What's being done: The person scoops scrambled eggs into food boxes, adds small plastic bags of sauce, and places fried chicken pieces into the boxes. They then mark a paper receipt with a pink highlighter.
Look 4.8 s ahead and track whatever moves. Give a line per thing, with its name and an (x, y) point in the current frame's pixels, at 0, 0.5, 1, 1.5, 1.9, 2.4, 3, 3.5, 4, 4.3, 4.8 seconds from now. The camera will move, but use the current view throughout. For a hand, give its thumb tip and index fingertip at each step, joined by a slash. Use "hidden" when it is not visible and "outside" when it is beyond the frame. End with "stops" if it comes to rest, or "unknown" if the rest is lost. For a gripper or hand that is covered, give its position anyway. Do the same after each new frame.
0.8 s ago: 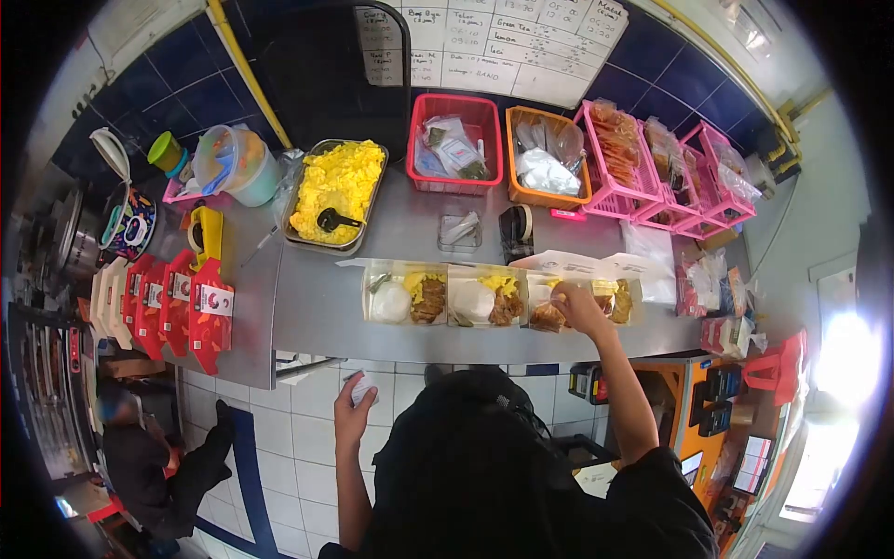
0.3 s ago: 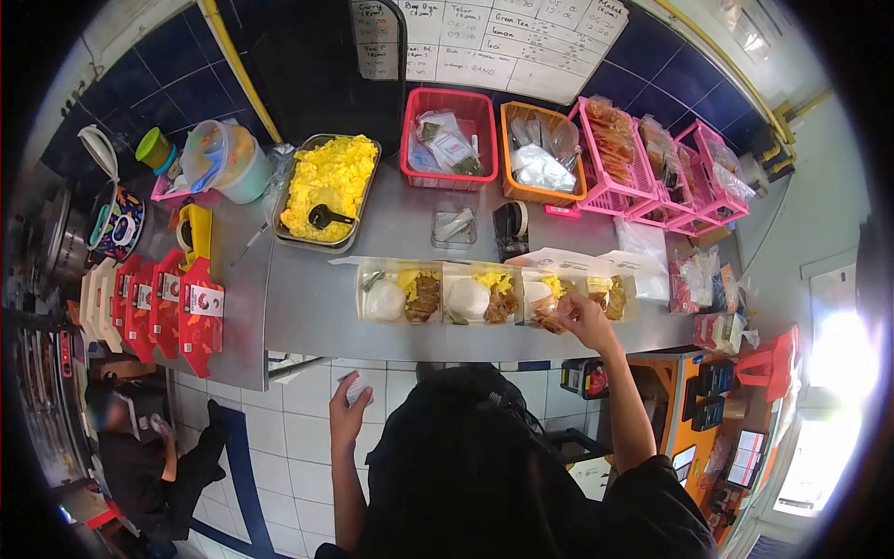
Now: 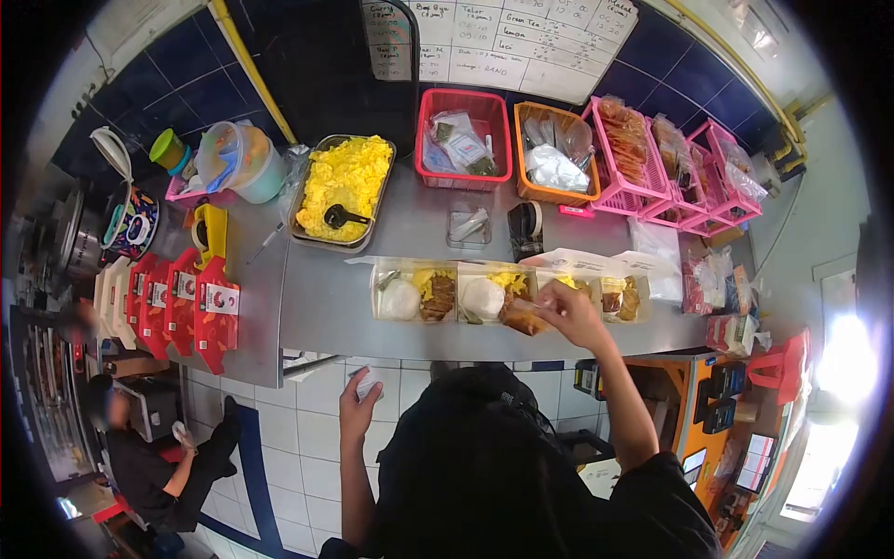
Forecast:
small plastic bag of brown sauce: (524, 319) (472, 344) (391, 306) stops
white paper receipt: (369, 383) (357, 409) (354, 422) (368, 417) (367, 414) (393, 403) (417, 401) (471, 418) (591, 307) (657, 334) (657, 367)
pink highlighter: (577, 211) (577, 211) (577, 211) (577, 211) (577, 211) (577, 211) (577, 211) (566, 210) (616, 232) (664, 285) (674, 365)
left hand: (380, 381)/(369, 365) (366, 403)/(354, 388) (362, 415)/(350, 401) (378, 410)/(368, 395) (378, 407)/(366, 392) (406, 402)/(396, 385) (425, 395)/(418, 379) (470, 411)/(454, 393) (598, 316)/(589, 300) (662, 319)/(653, 327) (662, 369)/(657, 361)
right hand: (543, 308)/(544, 297) (473, 332)/(469, 322) (389, 294)/(385, 287) (386, 306)/(386, 292) (548, 315)/(556, 306) (565, 325)/(571, 316) (565, 326)/(566, 314) (571, 222)/(569, 218) (622, 216)/(615, 219) (682, 269)/(673, 268) (683, 359)/(672, 346)

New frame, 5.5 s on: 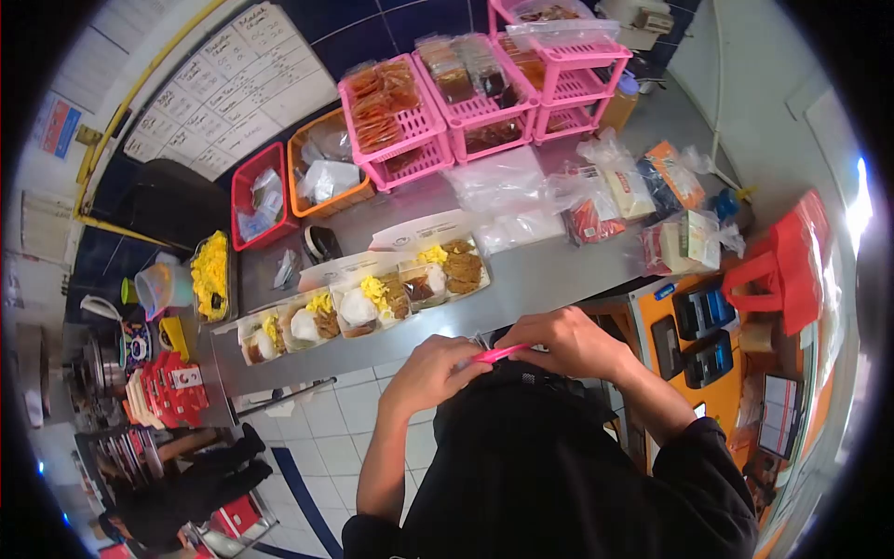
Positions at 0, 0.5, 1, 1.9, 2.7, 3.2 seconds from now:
white paper receipt: (478, 349) (498, 328) (531, 271) (525, 276) stops
pink highlighter: (500, 354) (523, 337) (566, 285) (554, 274) (548, 281) (547, 283)
left hand: (486, 365)/(482, 357) (510, 337)/(505, 329) (534, 287)/(528, 260) (537, 296)/(514, 262) stops
right hand: (520, 351)/(508, 340) (529, 341)/(523, 326) (567, 279)/(564, 279) (542, 274)/(547, 270) (542, 279)/(546, 275) (538, 284)/(543, 280)

